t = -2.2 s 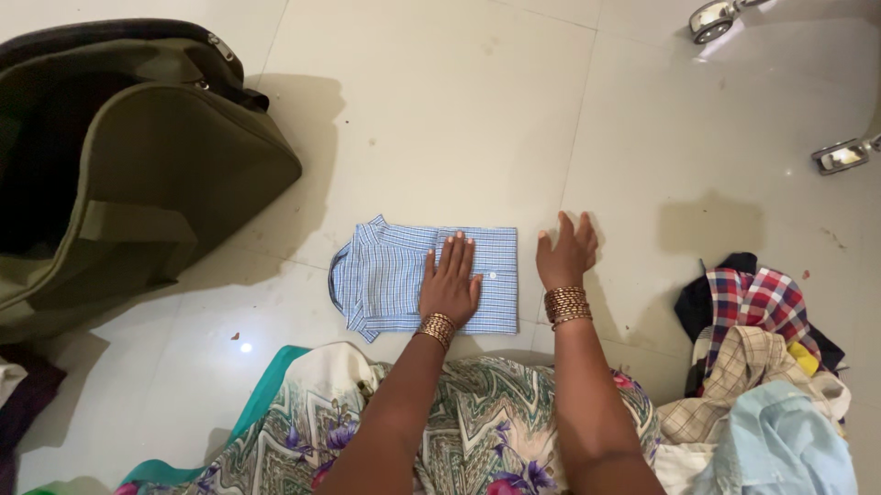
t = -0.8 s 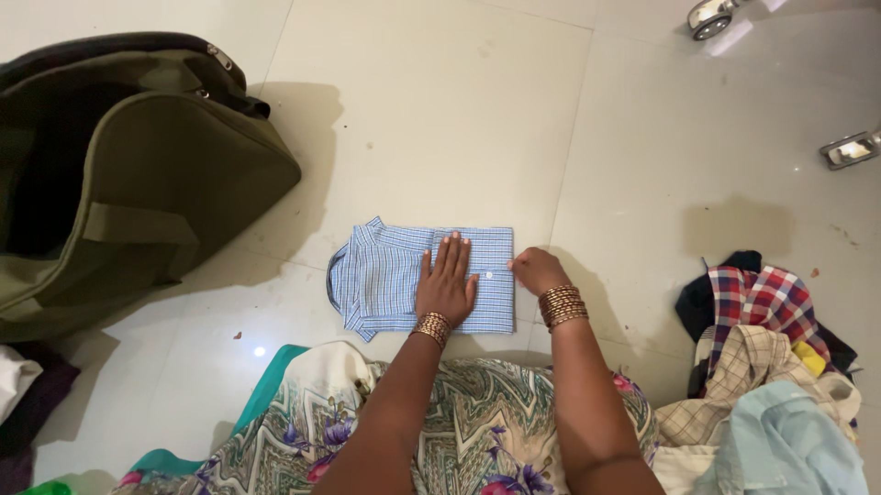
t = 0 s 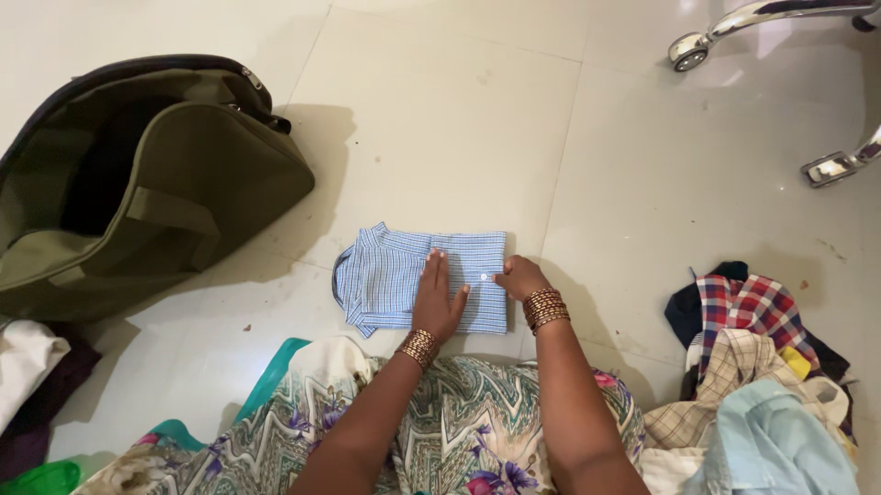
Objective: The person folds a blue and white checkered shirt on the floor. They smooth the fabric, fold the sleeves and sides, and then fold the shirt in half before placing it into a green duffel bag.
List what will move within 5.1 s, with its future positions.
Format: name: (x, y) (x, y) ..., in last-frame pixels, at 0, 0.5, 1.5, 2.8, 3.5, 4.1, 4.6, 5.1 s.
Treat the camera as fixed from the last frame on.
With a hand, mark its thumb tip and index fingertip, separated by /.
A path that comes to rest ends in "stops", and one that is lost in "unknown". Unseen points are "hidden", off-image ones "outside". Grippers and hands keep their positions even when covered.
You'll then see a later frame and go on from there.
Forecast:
blue and white checkered shirt: (421, 281) (446, 273) (451, 283) (460, 291) (457, 294) (451, 289) (452, 289) (453, 281)
left hand: (466, 285)/(443, 253) (478, 272)/(471, 250) (441, 338)/(455, 343) (429, 268)/(400, 248) (414, 266)/(404, 268) (442, 291)/(441, 262) (455, 284)/(445, 254) (455, 278)/(446, 246)
right hand: (493, 280)/(506, 279) (505, 261)/(520, 250) (471, 246)/(479, 226) (508, 266)/(522, 250) (495, 260)/(500, 256) (500, 250)/(503, 242) (455, 278)/(460, 250) (452, 273)/(465, 242)

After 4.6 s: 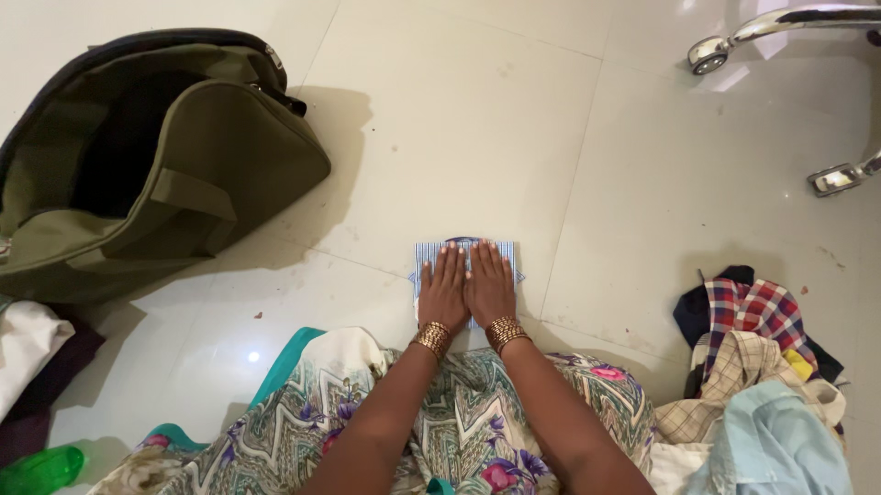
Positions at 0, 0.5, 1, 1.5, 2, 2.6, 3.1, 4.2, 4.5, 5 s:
blue and white checkered shirt: (465, 283) (467, 276) (469, 270) (470, 269) (472, 266) (468, 267) (467, 265) (468, 266) (469, 267) (464, 272)
left hand: (469, 278)/(460, 248) (470, 273)/(462, 240) (474, 270)/(465, 237) (476, 268)/(466, 232) (478, 273)/(467, 231) (470, 266)/(462, 231) (461, 265)/(448, 233) (477, 267)/(465, 233) (466, 269)/(452, 235) (425, 290)/(407, 258)
right hand: (469, 272)/(475, 244) (467, 268)/(480, 237) (478, 252)/(499, 225) (497, 237)/(521, 212) (454, 260)/(470, 229) (473, 250)/(490, 223) (471, 249)/(491, 221) (474, 249)/(490, 222) (474, 249)/(492, 222) (501, 263)/(523, 240)

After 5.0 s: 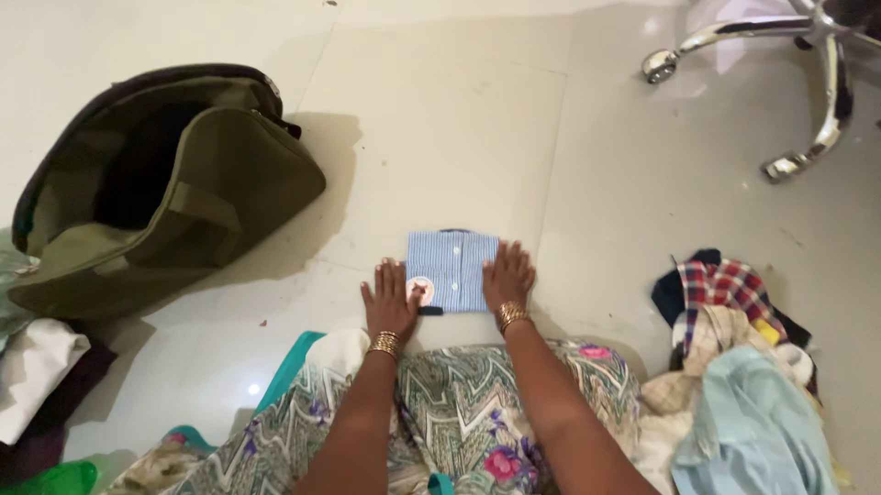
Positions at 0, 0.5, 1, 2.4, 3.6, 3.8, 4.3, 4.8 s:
blue and white checkered shirt: (452, 272) (454, 274) (453, 268) (464, 276) (474, 288) stops
left hand: (417, 290)/(398, 262) (462, 323)/(442, 279) (454, 301)/(463, 276) (453, 301)/(449, 321) (477, 331)/(489, 307) stops
right hand: (485, 262)/(503, 240) (506, 281)/(521, 267) (497, 299)/(508, 284) (530, 278)/(531, 274) (514, 287)/(526, 280) (505, 286)/(518, 278) (499, 284)/(523, 272) (493, 286)/(511, 276)

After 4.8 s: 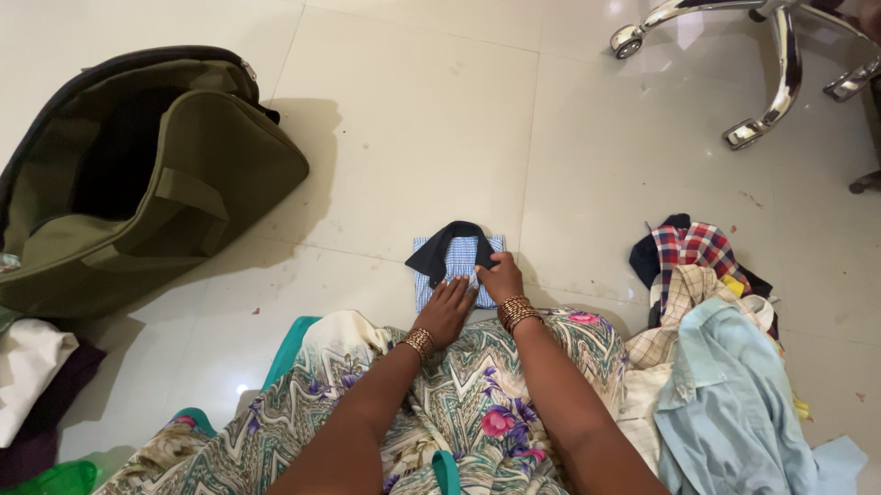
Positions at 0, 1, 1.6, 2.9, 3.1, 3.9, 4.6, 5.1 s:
left hand: (466, 310)/(473, 285) (465, 310)/(472, 286) (462, 304)/(475, 282) (443, 252)/(435, 253) (443, 253)/(436, 255) (446, 257)/(435, 254) (420, 255)/(409, 247) (425, 255)/(417, 243)
right hand: (477, 269)/(495, 258) (490, 250)/(492, 250) (477, 242)/(484, 244) (470, 238)/(488, 235) (471, 239)/(488, 239) (473, 242)/(487, 252) (491, 236)/(488, 249) (508, 235)/(500, 234)

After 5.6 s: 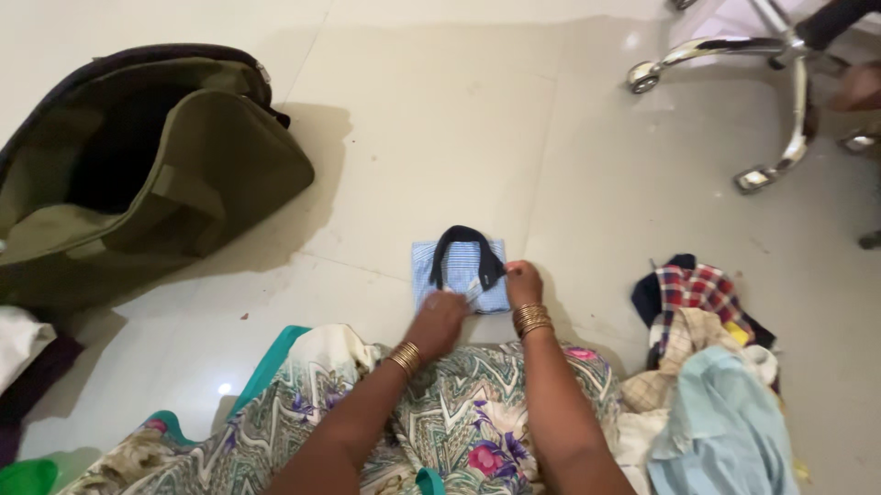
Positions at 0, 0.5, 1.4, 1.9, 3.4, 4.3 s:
left hand: (451, 320)/(459, 305) (476, 340)/(481, 311) (479, 334)/(481, 305) (479, 333)/(482, 299) (469, 335)/(471, 303) (454, 314)/(443, 283)
right hand: (513, 267)/(509, 267) (469, 302)/(484, 288) (467, 274)/(492, 245) (460, 268)/(490, 235) (463, 269)/(495, 240) (463, 270)/(501, 265)

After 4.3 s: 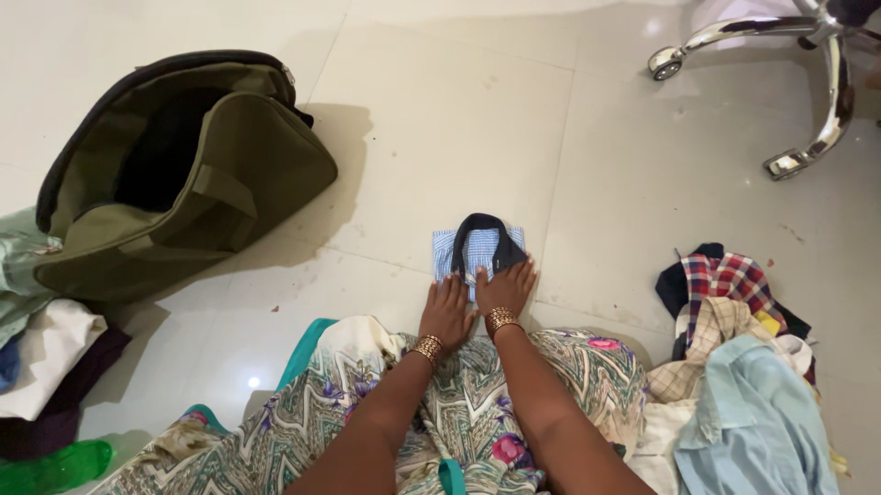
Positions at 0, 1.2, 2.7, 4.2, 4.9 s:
left hand: (473, 313)/(462, 282) (456, 259)/(425, 232) (437, 263)/(416, 233) (451, 228)/(409, 211) (445, 218)/(417, 198)
right hand: (481, 269)/(518, 263) (481, 263)/(499, 269) (479, 265)/(497, 272) (481, 265)/(495, 278) (479, 259)/(502, 249)

